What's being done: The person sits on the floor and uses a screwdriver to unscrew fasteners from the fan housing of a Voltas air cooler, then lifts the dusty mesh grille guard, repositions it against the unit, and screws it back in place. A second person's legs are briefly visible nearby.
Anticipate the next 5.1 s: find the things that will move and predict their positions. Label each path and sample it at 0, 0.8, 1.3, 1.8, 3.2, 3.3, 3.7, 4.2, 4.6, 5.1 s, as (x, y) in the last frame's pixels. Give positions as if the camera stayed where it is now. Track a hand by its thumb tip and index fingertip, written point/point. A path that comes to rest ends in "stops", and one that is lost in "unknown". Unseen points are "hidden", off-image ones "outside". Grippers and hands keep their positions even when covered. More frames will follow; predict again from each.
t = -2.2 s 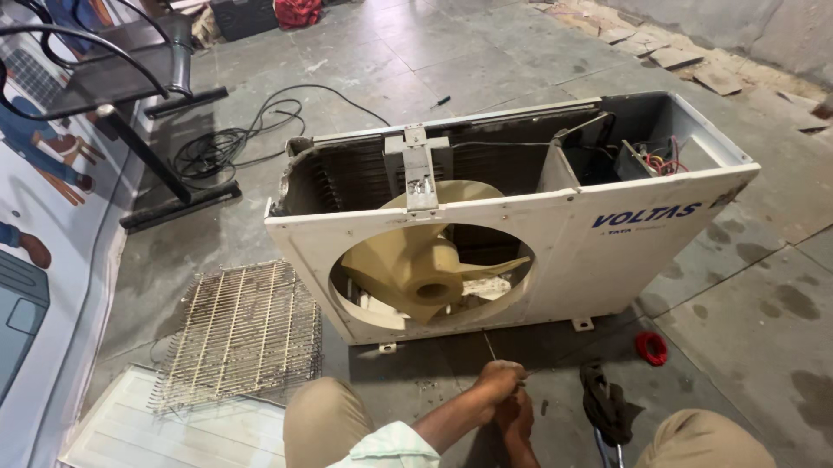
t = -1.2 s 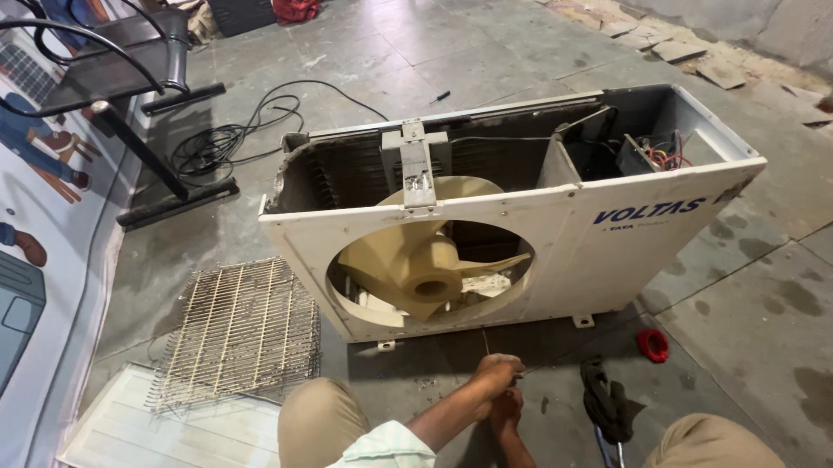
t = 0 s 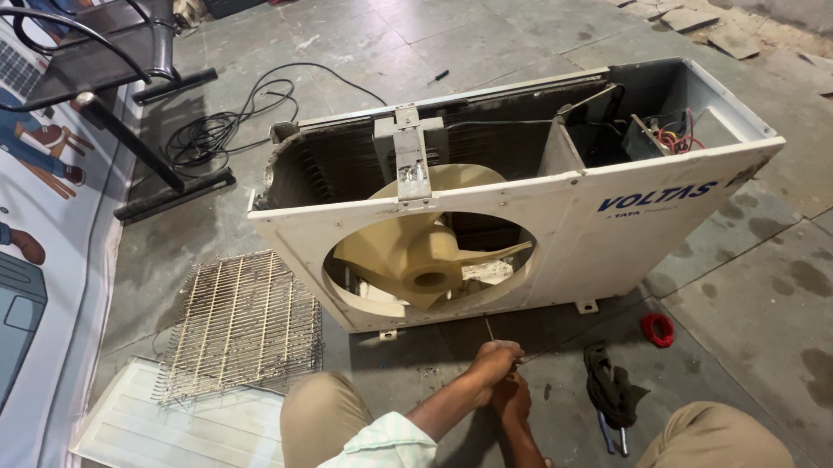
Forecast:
green-handled screwdriver: (493, 341) (491, 337) (491, 336) (492, 333) (493, 335) (492, 333) (492, 330) (491, 328) (491, 329) (510, 355)
left hand: (519, 350)/(524, 353) (520, 346)/(523, 353) (517, 346)/(520, 351) (524, 345)/(528, 348) (522, 344)/(525, 352) (522, 344)/(526, 349) (524, 337)/(528, 335) (520, 337)/(525, 337) (524, 335)/(530, 334) (519, 323)/(524, 324)
right hand: (498, 371)/(498, 380) (500, 365)/(498, 371) (494, 370)/(494, 374) (502, 365)/(497, 370) (499, 369)/(497, 370) (496, 366)/(493, 367) (505, 361)/(493, 359) (504, 359)/(502, 364) (503, 363)/(502, 373) (509, 363)/(508, 359)

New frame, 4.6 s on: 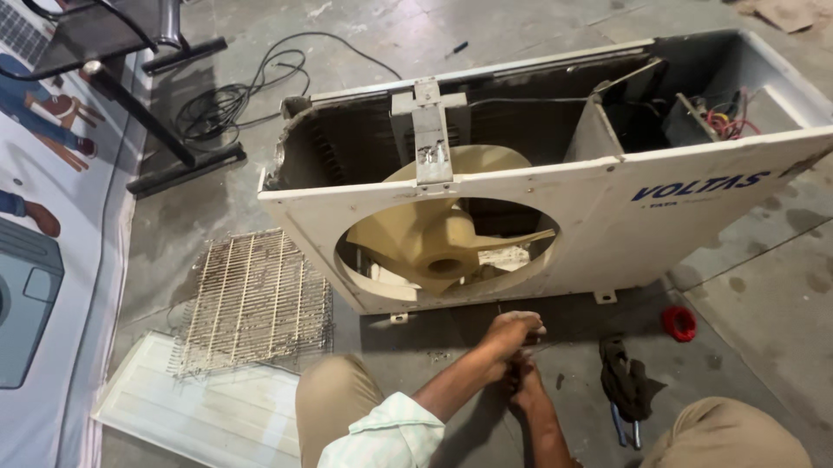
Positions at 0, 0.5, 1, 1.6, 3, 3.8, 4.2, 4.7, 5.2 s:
green-handled screwdriver: (501, 313) (519, 339) (515, 351) hidden (494, 303) (483, 344) (501, 334) (505, 338) (498, 341)
left hand: (535, 320)/(541, 320) (531, 309)/(536, 310) (536, 308)/(541, 309) (532, 303)/(537, 302) (463, 257)/(471, 250) (424, 317)/(426, 322) (452, 374)/(433, 360) (445, 366)/(435, 357) (440, 352)/(429, 347)
right hand: (512, 346)/(510, 356) (518, 347)/(517, 342) (506, 344)/(508, 346) (504, 346)/(504, 356) (499, 310)/(491, 312) (491, 348)/(482, 355) (510, 339)/(497, 345) (516, 344)/(502, 349) (509, 346)/(497, 352)

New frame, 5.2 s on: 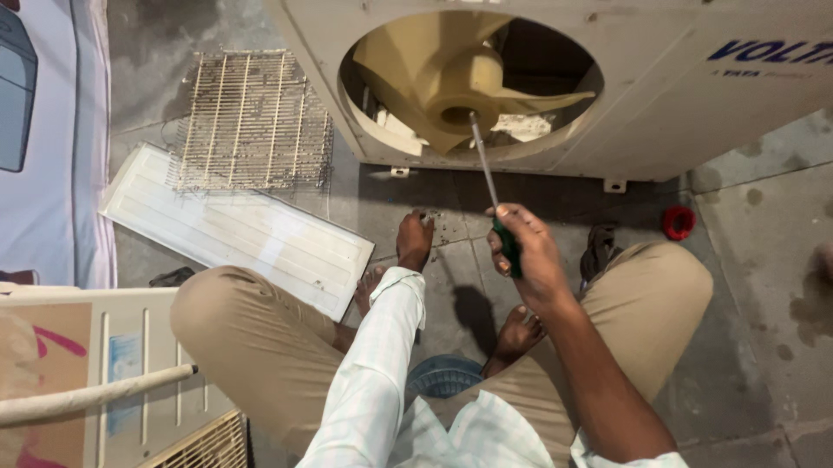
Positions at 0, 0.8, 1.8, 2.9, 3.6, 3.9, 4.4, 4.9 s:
green-handled screwdriver: (496, 205) (489, 206) (462, 218) (470, 233) (470, 230) (466, 230) (451, 240) (441, 248)
left hand: (434, 215)/(424, 210) (435, 216)/(427, 213) (397, 142)/(416, 141) (411, 158)/(427, 151) (417, 159)/(435, 148) (413, 158)/(433, 151) (419, 168)/(436, 168) (431, 169)/(442, 168)
right hand: (505, 212)/(491, 217) (496, 214)/(486, 213) (479, 244)/(469, 229) (484, 246)/(474, 233) (479, 251)/(474, 235) (471, 253)/(469, 233) (453, 267)/(457, 244) (437, 265)/(438, 248)

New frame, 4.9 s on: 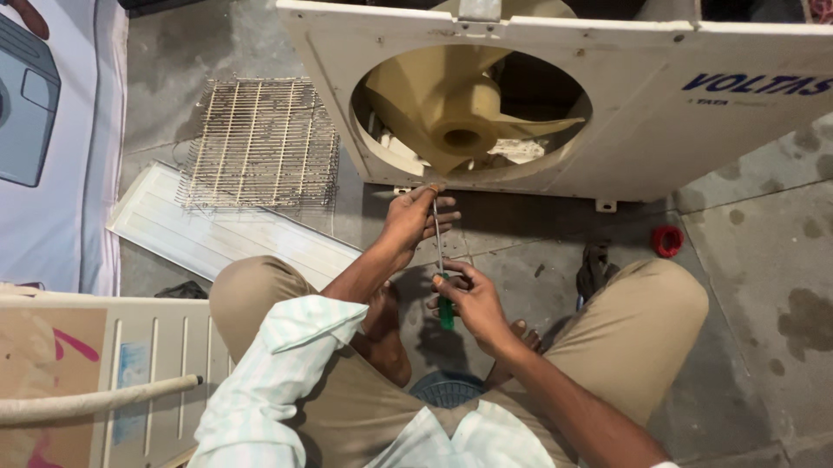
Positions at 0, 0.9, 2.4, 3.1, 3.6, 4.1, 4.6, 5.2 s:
green-handled screwdriver: (441, 264) (396, 284) (392, 255) (394, 257) (390, 257) (390, 254) (393, 254) (428, 262)
left hand: (432, 189)/(442, 188) (400, 216)/(401, 216) (388, 200)/(389, 195) (389, 200)/(392, 194) (387, 198)/(389, 198) (382, 200)/(382, 195) (379, 192)/(380, 191) (370, 193)/(360, 189)
right hand: (437, 280)/(438, 265) (391, 292)/(395, 289) (390, 257)/(390, 258) (387, 257)/(394, 259) (387, 251)/(384, 258) (385, 249)/(384, 255) (388, 251)/(394, 253) (423, 265)/(432, 265)

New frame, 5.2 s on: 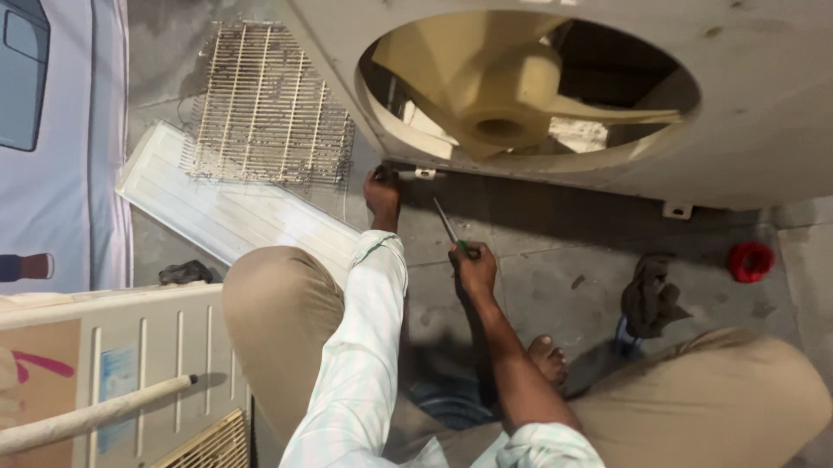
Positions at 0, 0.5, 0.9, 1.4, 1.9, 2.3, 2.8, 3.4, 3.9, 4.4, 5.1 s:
green-handled screwdriver: (456, 239) (478, 233) (464, 191) (433, 198) (427, 207) (445, 198) (448, 193) hidden hidden (440, 209) (407, 145)
long white cover panel: (241, 218) (241, 218) (241, 218) (241, 218) (241, 218) (241, 218) (241, 218) (241, 218) (255, 203) (237, 174) (218, 177)
dusty wire mesh grille: (271, 104) (271, 104) (271, 104) (271, 104) (271, 104) (271, 104) (271, 104) (271, 104) (271, 104) (256, 62) (257, 62)
left hand: (398, 159)/(388, 153) (419, 163)/(411, 161) (434, 219)/(430, 227) (423, 228)/(429, 226) (426, 230)/(426, 231) (440, 221)/(437, 221) (458, 214)/(440, 200) (362, 247)/(353, 276) (352, 283)/(325, 270) (318, 242)/(314, 243) (391, 173)/(403, 180)
right hand: (451, 242)/(460, 242) (474, 231)/(483, 233) (457, 188)/(462, 196) (426, 198)/(432, 198) (421, 206)/(429, 207) (438, 198)/(441, 202) (449, 188)/(439, 196) (452, 207)/(447, 214) (451, 216)/(447, 222) (442, 210)/(439, 219) (407, 166)/(409, 160)

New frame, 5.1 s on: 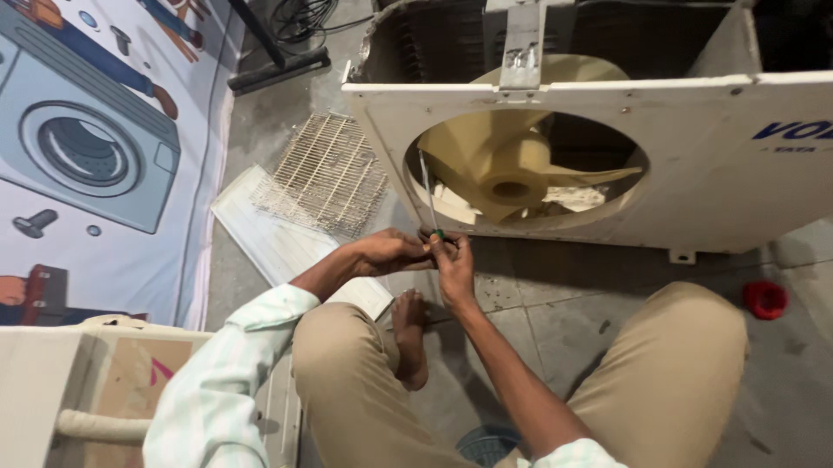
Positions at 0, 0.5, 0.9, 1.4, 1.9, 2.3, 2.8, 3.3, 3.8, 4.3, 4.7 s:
green-handled screwdriver: (435, 224) (439, 215) (463, 218) (436, 236) (415, 267) (400, 290) (387, 380) outside (419, 438) (501, 294) (495, 291)
left hand: (423, 246)/(433, 252) (436, 246)/(442, 247) (451, 251)/(451, 252) (438, 240)/(428, 239) (437, 186)/(438, 188) (409, 233)/(409, 234) (293, 173)/(299, 173) (430, 241)/(431, 235) (378, 177)/(391, 177) (454, 233)/(464, 227) (456, 239)/(465, 235)
right hand: (435, 240)/(437, 236) (442, 231)/(445, 225) (464, 232)/(464, 229) (430, 250)/(437, 234) (390, 279)/(396, 262) (374, 308)/(377, 293) (360, 382)/(365, 378) outside outside/(410, 461) (497, 310)/(501, 294) (497, 297)/(497, 290)

